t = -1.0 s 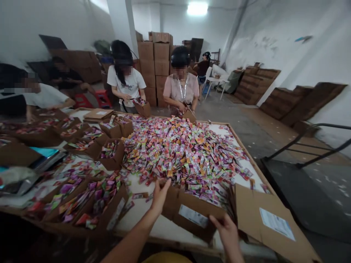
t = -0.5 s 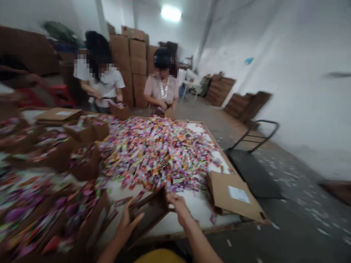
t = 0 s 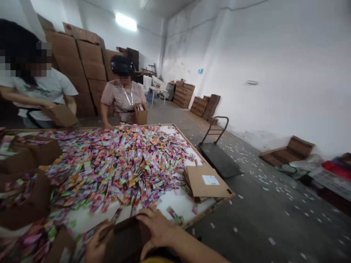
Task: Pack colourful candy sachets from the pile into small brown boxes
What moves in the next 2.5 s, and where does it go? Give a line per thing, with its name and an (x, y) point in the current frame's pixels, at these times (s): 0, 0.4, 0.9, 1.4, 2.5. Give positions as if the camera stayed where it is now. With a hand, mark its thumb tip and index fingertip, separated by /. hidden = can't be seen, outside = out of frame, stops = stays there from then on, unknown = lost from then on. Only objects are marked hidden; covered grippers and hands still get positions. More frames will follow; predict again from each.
small brown cardboard box with white label: (125, 238) (128, 239) (135, 227) (136, 203) (125, 214)
handful of colourful candy sachets: hidden hidden hidden (161, 179) (131, 199)
right hand: (141, 257)/(139, 216) (142, 225)/(139, 223) (151, 205)/(148, 204) (161, 167)/(163, 167) (136, 198)/(131, 202)

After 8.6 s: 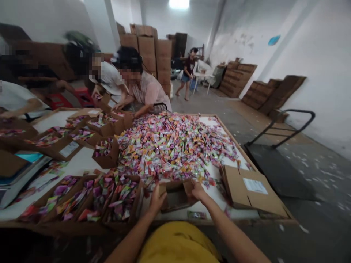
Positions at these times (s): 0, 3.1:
small brown cardboard box with white label: (177, 196) (164, 177)
left hand: (166, 196)/(163, 187) (170, 178)/(166, 172)
right hand: (186, 191)/(187, 179) (177, 169)/(175, 168)

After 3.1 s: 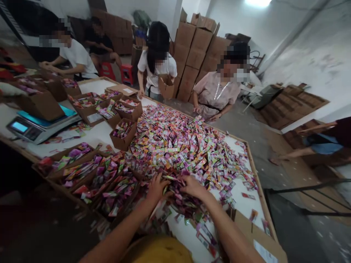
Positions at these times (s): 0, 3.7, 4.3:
small brown cardboard box with white label: (167, 199) (110, 193) (110, 193)
small brown cardboard box with white label: (261, 243) (194, 226) (163, 225)
handful of colourful candy sachets: (177, 186) (110, 188) (110, 188)
left hand: (171, 193)/(169, 183) (182, 195)/(172, 190) (156, 208)/(157, 204)
right hand: (182, 189)/(181, 186) (219, 240)/(214, 230) (175, 221)/(183, 205)

